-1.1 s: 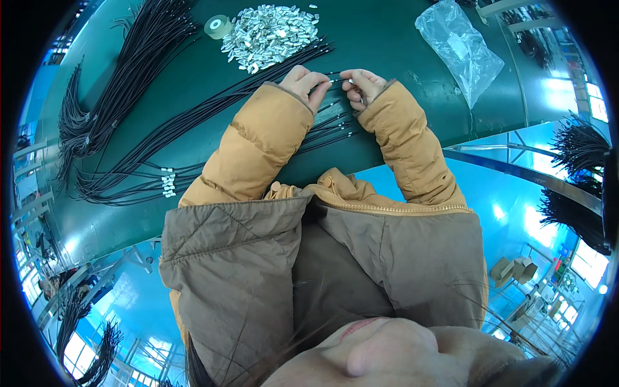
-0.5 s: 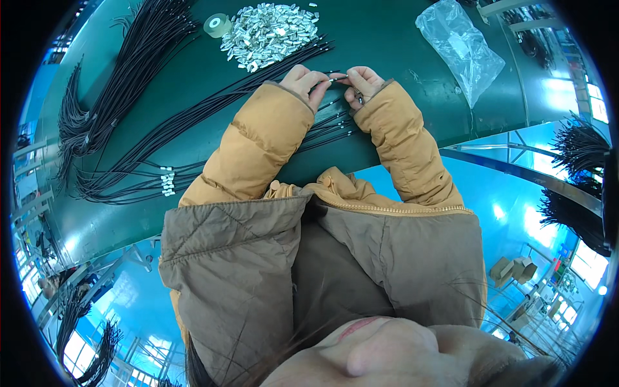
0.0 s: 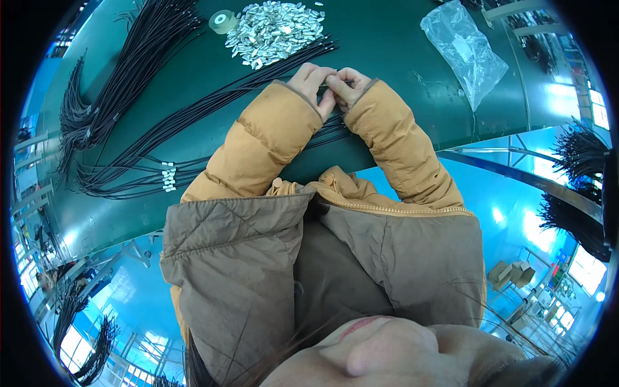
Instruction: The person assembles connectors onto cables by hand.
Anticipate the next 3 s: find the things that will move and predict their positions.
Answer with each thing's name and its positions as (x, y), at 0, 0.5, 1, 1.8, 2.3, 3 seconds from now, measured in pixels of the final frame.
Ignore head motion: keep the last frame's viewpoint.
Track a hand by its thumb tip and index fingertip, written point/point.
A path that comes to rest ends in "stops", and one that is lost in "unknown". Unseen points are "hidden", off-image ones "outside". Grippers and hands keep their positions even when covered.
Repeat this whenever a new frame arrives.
thin black cable: (221, 103) (208, 109) (223, 103) (209, 154) (264, 141) (264, 141)
small silver-white connector: hidden hidden hidden (183, 168) (170, 163) (170, 163)
left hand: (333, 83)/(333, 79) (316, 80)/(318, 76) (210, 108)/(209, 104) (182, 163)/(182, 160) (246, 88)/(243, 80) (287, 67)/(284, 61)
right hand: (329, 78)/(330, 81) (347, 73)/(346, 76) (376, 68)/(374, 71) (349, 101)/(356, 102) (356, 84)/(345, 79) (352, 73)/(349, 67)

